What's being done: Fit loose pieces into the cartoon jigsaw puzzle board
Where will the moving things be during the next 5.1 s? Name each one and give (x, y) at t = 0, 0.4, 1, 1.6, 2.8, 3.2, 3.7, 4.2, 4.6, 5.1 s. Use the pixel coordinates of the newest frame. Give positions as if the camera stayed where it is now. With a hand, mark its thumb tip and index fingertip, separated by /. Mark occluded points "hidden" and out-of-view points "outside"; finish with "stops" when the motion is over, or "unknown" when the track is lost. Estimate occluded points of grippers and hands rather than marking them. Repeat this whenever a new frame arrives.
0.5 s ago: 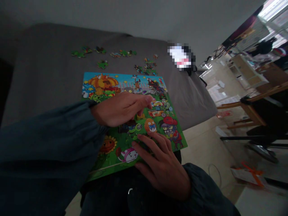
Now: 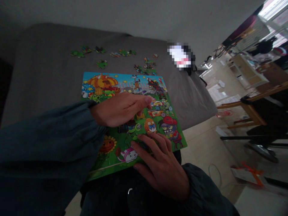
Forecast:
green jigsaw piece: (136, 140) (136, 140) (137, 140) (136, 139) (137, 140) (135, 141) (138, 140) (140, 142) (138, 144) (132, 167)
left hand: (153, 99)/(149, 111) (153, 99)/(149, 111) (154, 99)/(149, 112) (154, 100)/(150, 112) (147, 96)/(142, 105) (127, 145)/(136, 135) (134, 140)/(139, 137) (127, 136)/(142, 141) (125, 133)/(141, 140) (127, 143)/(137, 141)
right hand: (136, 164)/(132, 144) (138, 162)/(133, 145) (143, 159)/(136, 145) (143, 157)/(135, 145) (139, 152)/(135, 135) (146, 152)/(139, 140) (150, 152)/(142, 146) (150, 153)/(142, 145) (144, 155)/(141, 145) (143, 166)/(138, 164)

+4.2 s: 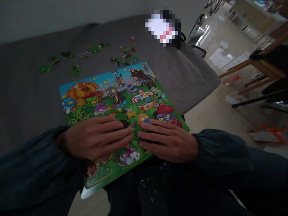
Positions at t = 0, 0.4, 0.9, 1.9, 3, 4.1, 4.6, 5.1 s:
green jigsaw piece: (136, 142) (135, 145) (130, 172) (133, 145) (125, 144) (121, 140) (121, 146) (121, 145)
left hand: (120, 142)/(138, 142) (118, 139)/(136, 141) (118, 150)/(131, 144) (120, 134)/(125, 125) (119, 129)/(129, 121) (119, 128)/(128, 120) (117, 121)/(124, 115) (117, 120)/(125, 115)
right hand: (151, 150)/(140, 144) (143, 154)/(138, 145) (142, 168)/(136, 167) (149, 162)/(139, 158) (133, 148)/(124, 140) (121, 149)/(115, 149) (126, 162)/(118, 154) (125, 164)/(119, 160)

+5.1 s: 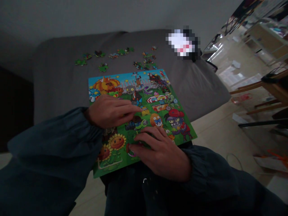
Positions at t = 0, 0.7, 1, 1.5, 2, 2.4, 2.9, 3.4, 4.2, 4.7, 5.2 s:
green jigsaw piece: (136, 135) (135, 135) (140, 134) (142, 132) (141, 133) (143, 134) (142, 138) (139, 138) (139, 136) (137, 136) (136, 135)
left hand: (134, 114)/(141, 111) (134, 115)/(141, 111) (136, 133)/(144, 116) (130, 141)/(143, 118) (126, 147)/(142, 119) (126, 147)/(143, 119) (130, 148)/(148, 114) (129, 150)/(149, 114) (133, 140)/(147, 114) (136, 130)/(145, 111) (136, 119)/(141, 108)
right hand: (136, 153)/(131, 149) (146, 150)/(137, 143) (151, 149)/(143, 142) (145, 141)/(139, 137) (141, 137)/(140, 140) (149, 137)/(147, 139) (152, 149)/(149, 153) (143, 136)/(142, 140) (142, 138)/(139, 138) (145, 151)/(137, 145) (134, 165)/(127, 146)

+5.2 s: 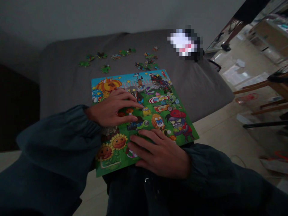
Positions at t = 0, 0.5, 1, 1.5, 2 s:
green and dark jigsaw piece: (153, 66) (153, 66) (153, 66) (156, 64) (159, 63)
left hand: (138, 119)/(143, 108) (136, 112)/(139, 105) (112, 126)/(119, 89) (107, 115)/(112, 87) (91, 72)/(94, 73)
right hand: (136, 164)/(129, 146) (143, 160)/(136, 148) (180, 83)/(168, 75) (148, 65)/(145, 61) (159, 63)/(153, 60)

